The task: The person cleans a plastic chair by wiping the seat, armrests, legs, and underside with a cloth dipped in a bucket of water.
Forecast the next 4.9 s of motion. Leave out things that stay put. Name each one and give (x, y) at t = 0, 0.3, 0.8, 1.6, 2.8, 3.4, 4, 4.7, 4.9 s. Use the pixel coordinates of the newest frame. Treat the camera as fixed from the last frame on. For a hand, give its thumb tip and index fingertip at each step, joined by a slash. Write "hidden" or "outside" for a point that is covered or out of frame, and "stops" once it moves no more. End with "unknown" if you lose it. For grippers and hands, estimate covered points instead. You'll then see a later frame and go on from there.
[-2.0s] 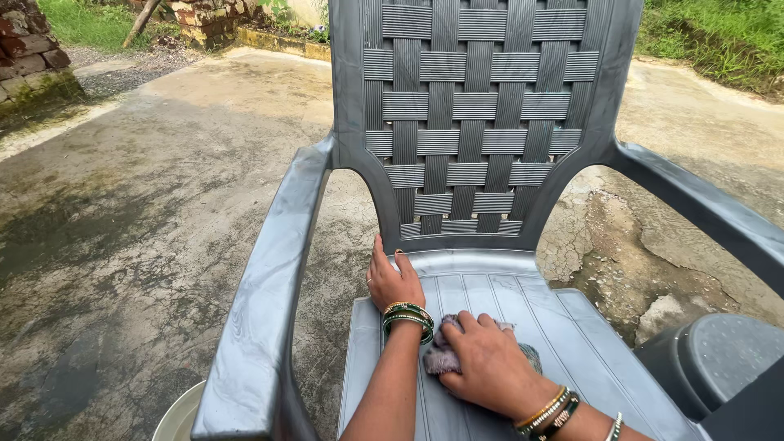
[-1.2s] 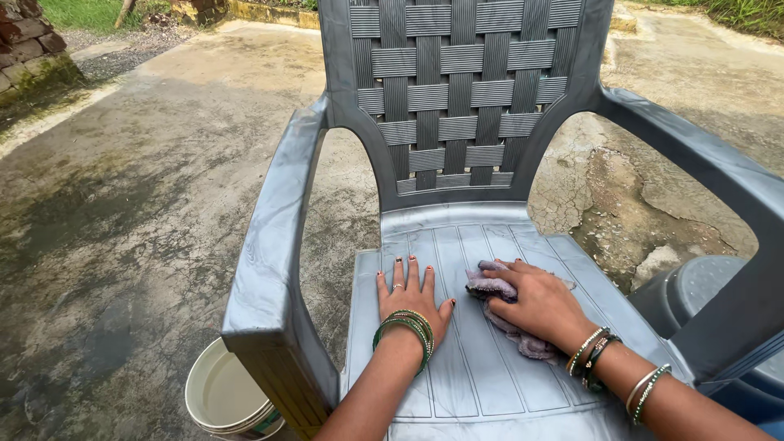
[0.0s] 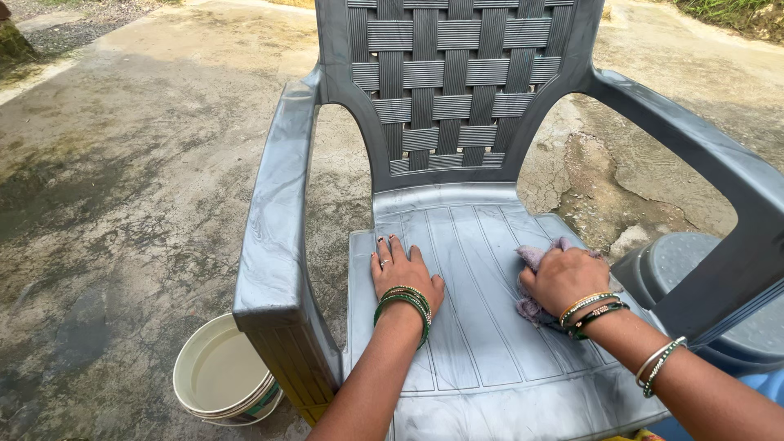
purple-grey cleaning cloth: (548, 282) (517, 317) (492, 260) (468, 298) (459, 345) (513, 343) (543, 261) (523, 285) (470, 302)
left hand: (433, 277)/(407, 246) (434, 278)/(407, 247) (395, 236)/(353, 226) (372, 217)/(342, 215) (406, 225)/(391, 231) (414, 231)/(404, 242) (527, 391)/(485, 331) (450, 295)/(456, 275) (322, 283)/(306, 243)
right hand: (523, 271)/(554, 271) (470, 332)/(482, 305) (455, 232)/(465, 207) (435, 343)/(400, 324) (488, 384)/(436, 348) (521, 394)/(493, 332) (526, 290)/(531, 257) (510, 309)/(501, 278) (456, 331)/(446, 297)

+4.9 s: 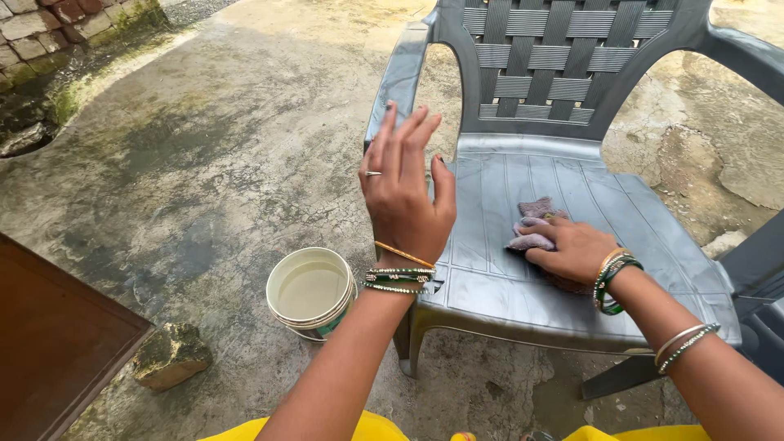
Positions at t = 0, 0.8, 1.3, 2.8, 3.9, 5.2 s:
purple-grey cleaning cloth: (541, 233) (668, 261) (610, 277) (598, 249) (562, 221) (627, 265)
left hand: (431, 158)/(426, 118) (539, 292)/(518, 236) (542, 339)/(538, 230) (473, 310)/(479, 213) (478, 318)/(482, 204) (509, 295)/(505, 259)
right hand: (524, 256)/(517, 229) (659, 307)/(636, 246) (611, 345)/(597, 267) (578, 294)/(574, 246) (561, 241)/(555, 214) (626, 316)/(601, 254)

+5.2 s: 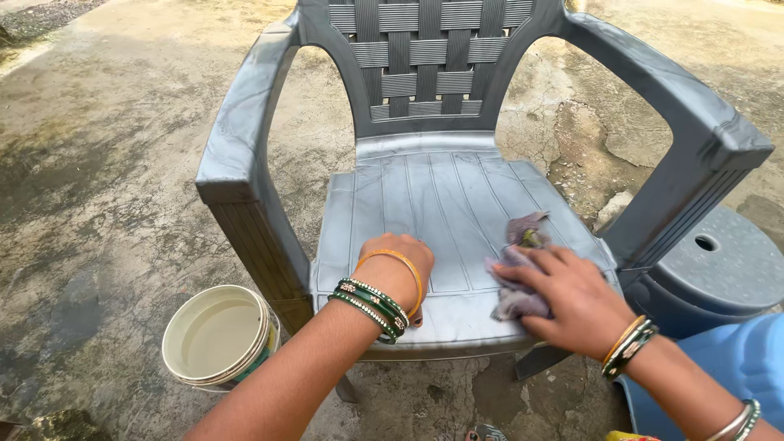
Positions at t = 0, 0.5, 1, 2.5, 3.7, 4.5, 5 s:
purple-grey cleaning cloth: (522, 269) (555, 245) (494, 279) (481, 151) (460, 181) (502, 219) (432, 192)
left hand: (411, 326)/(406, 284) (424, 343)/(421, 240) (418, 287)/(435, 232) (356, 197)/(321, 189) (362, 188)/(342, 195) (384, 192)/(374, 216) (382, 191)/(378, 211)
right hand: (529, 322)/(497, 261) (549, 290)/(533, 248) (521, 333)/(487, 275) (450, 155)/(489, 131) (443, 197)/(434, 172) (463, 244)/(484, 209) (417, 205)/(422, 182)

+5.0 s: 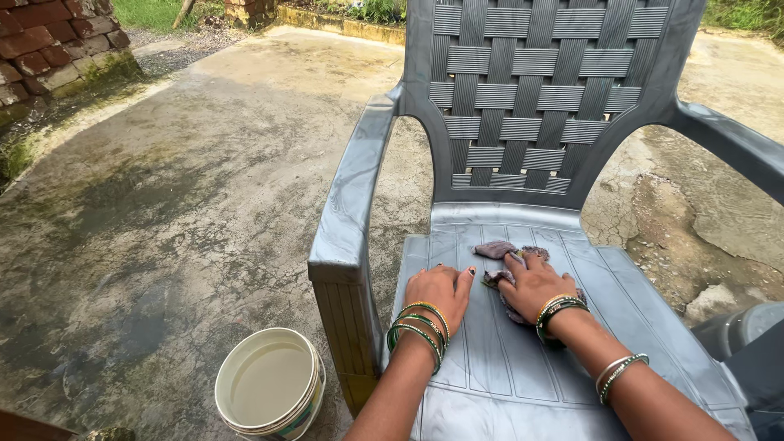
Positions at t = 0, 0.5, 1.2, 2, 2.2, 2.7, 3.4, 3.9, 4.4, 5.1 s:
purple-grey cleaning cloth: (517, 272) (529, 364) (447, 391) (599, 312) (525, 267) (494, 359) (472, 365) (476, 382) (470, 394) (479, 393)
grey plastic armchair: (508, 227) (508, 227) (501, 240) (537, 226) (529, 223) (537, 308) stops
left hand: (471, 270)/(461, 287) (480, 265)/(470, 269) (327, 217)/(349, 255) (467, 287)/(482, 295) (454, 291)/(474, 283) (425, 262)/(458, 285) (421, 301)/(466, 309) (450, 341)/(461, 361) (437, 353)/(458, 368) (428, 376)/(442, 400)
right hand: (500, 285)/(506, 259) (534, 406)/(504, 355) (425, 436)/(409, 407) (604, 328)/(601, 281) (514, 299)/(559, 217) (463, 409)/(466, 360) (438, 390)/(489, 358) (458, 408)/(495, 361) (439, 439)/(463, 392) (452, 437)/(477, 384)

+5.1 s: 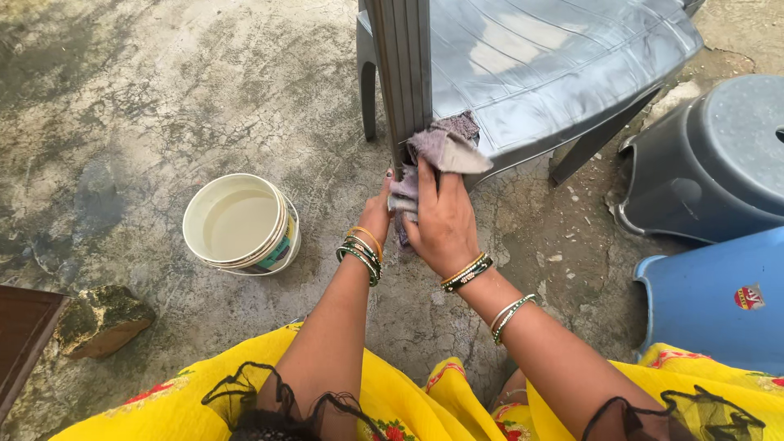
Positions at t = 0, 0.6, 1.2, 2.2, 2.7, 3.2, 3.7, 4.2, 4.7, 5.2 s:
purple-grey cleaning cloth: (431, 165) (435, 256) (443, 270) (443, 259) (440, 185) (438, 226) (447, 272) (449, 282) (434, 271) (429, 276)
left hand: (386, 179)/(405, 204) (388, 215)/(408, 216) (422, 233)/(415, 223) (422, 236)/(419, 228) (411, 188)/(418, 192) (407, 190)/(412, 193) (425, 213)/(426, 215) (428, 215)/(429, 218) stops
right hand: (407, 215)/(427, 154) (437, 287)/(431, 259) (445, 293)/(432, 257) (440, 282)/(432, 247) (425, 227)/(455, 165) (437, 253)/(460, 203) (443, 281)/(447, 254) (444, 289)/(439, 258) (422, 270)/(422, 253) (426, 279)/(421, 266)

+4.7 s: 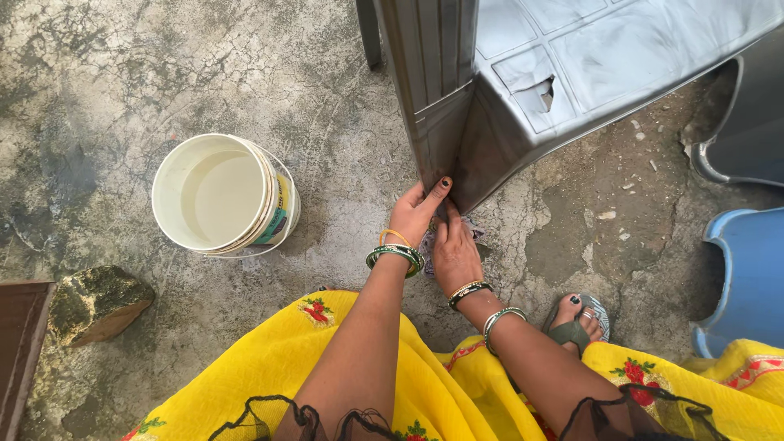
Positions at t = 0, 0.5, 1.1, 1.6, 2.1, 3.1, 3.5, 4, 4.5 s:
purple-grey cleaning cloth: (456, 240) (449, 244) (463, 271) (553, 250) outside outside outside (612, 39) outside
grey plastic armchair: (545, 34) (545, 34) (545, 34) (545, 34) (545, 34) outside outside outside outside
left hand: (445, 182)/(446, 178) (446, 183)/(447, 179) (450, 171)/(447, 171) (432, 87)/(436, 87) outside (597, 100)/outside (575, 97)/outside (419, 155)/(479, 18) (544, 146)/(539, 2)
right hand: (441, 239)/(441, 219) (446, 248)/(440, 232) (476, 249)/(474, 244) (599, 169)/(585, 180) (505, 74)/(525, 11) outside outside (511, 30)/(528, 5) outside

